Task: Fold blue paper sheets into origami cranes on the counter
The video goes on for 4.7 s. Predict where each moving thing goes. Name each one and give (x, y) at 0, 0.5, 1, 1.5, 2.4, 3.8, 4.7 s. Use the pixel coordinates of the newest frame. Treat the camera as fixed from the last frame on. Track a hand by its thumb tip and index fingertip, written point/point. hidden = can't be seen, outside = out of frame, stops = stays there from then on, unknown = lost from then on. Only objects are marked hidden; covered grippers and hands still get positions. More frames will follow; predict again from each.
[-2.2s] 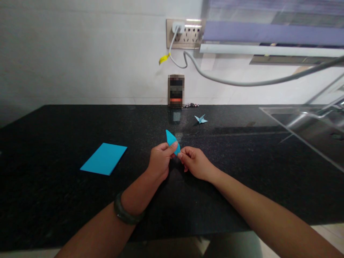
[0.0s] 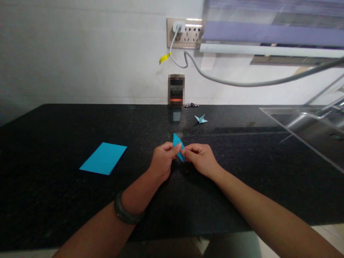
left hand: (183, 145)/(180, 150) (183, 145)/(183, 144) (177, 138)/(183, 143) (176, 137)/(181, 139) (182, 146)/(181, 151) (186, 152)/(186, 151) (186, 148)/(188, 151)
right hand: (181, 151)/(182, 157) (180, 150)/(184, 163) (179, 153)/(184, 164) (182, 152)/(187, 165) (179, 152)/(181, 163) (185, 148)/(188, 148) (185, 150)/(185, 146)

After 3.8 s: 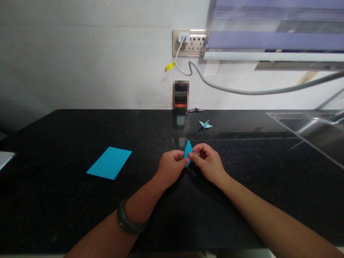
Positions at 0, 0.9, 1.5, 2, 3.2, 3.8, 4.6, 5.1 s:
left hand: (191, 158)/(191, 157) (190, 154)/(193, 157) (190, 157)/(184, 151) (191, 156)/(184, 151) (191, 154)/(189, 157) (189, 154)/(189, 158) (191, 154)/(193, 159) (190, 156)/(188, 153)
right hand: (189, 154)/(193, 154) (190, 156)/(189, 152) (190, 158)/(189, 152) (193, 153)/(189, 150) (193, 158)/(189, 160) (188, 158)/(192, 160) (191, 156)/(191, 157) (190, 156)/(189, 152)

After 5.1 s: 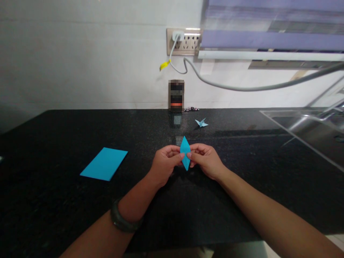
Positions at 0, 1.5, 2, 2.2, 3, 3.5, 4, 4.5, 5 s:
partly folded blue paper crane: (185, 153) (186, 163) (189, 157) (189, 156) (185, 151) stops
left hand: (186, 154)/(184, 152) (187, 156)/(185, 161) (188, 160)/(186, 171) (190, 159)/(191, 168) (185, 150)/(185, 161) (187, 153)/(187, 164) (185, 153)/(186, 153) stops
right hand: (186, 155)/(185, 151) (187, 154)/(187, 158) (189, 147)/(190, 154) (188, 148)/(193, 157) (191, 152)/(192, 156) (190, 151)/(190, 158) (189, 153)/(192, 161) (189, 155)/(187, 158) (190, 155)/(186, 152)

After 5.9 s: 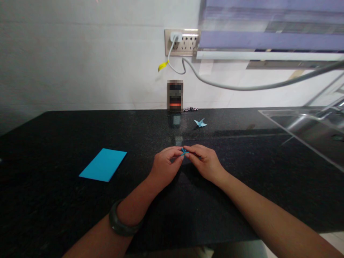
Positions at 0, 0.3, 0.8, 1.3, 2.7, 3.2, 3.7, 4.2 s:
partly folded blue paper crane: (184, 153) (184, 154) (186, 161) (184, 158) (183, 152) stops
left hand: (182, 157)/(185, 156) (181, 155)/(180, 146) (183, 161)/(186, 165) (185, 155)/(184, 156) (188, 158)/(185, 162) (187, 158)/(186, 157) (187, 160)/(188, 162) (184, 159)/(183, 163)
right hand: (187, 154)/(182, 150) (188, 153)/(187, 154) (185, 156)/(185, 159) (185, 155)/(184, 158) (186, 151)/(189, 159) (185, 156)/(187, 154) (186, 156)/(185, 155) (188, 161)/(182, 161)

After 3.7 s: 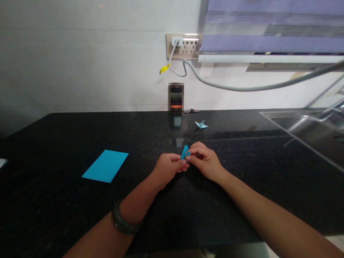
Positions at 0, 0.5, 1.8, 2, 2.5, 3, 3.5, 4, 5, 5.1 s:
left hand: (188, 161)/(189, 163) (185, 160)/(184, 164) (183, 156)/(185, 157) (184, 156)/(185, 158) (183, 153)/(184, 159) (185, 152)/(184, 161) (183, 154)/(184, 160) (185, 155)/(187, 155) (186, 160)/(189, 158) (186, 160)/(189, 158)

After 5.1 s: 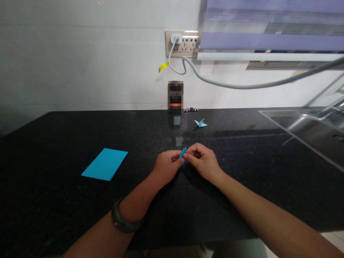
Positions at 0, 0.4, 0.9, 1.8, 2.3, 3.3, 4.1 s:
left hand: (185, 158)/(189, 156) (186, 159)/(186, 159) (184, 157)/(186, 156) (186, 155)/(184, 150) (187, 157)/(184, 153) (184, 154)/(184, 156) (185, 154)/(185, 159)
right hand: (185, 155)/(186, 155) (186, 155)/(185, 157) (188, 160)/(182, 162) (186, 155)/(186, 153) (184, 156)/(186, 153) (183, 156)/(186, 156) (187, 152)/(187, 153)

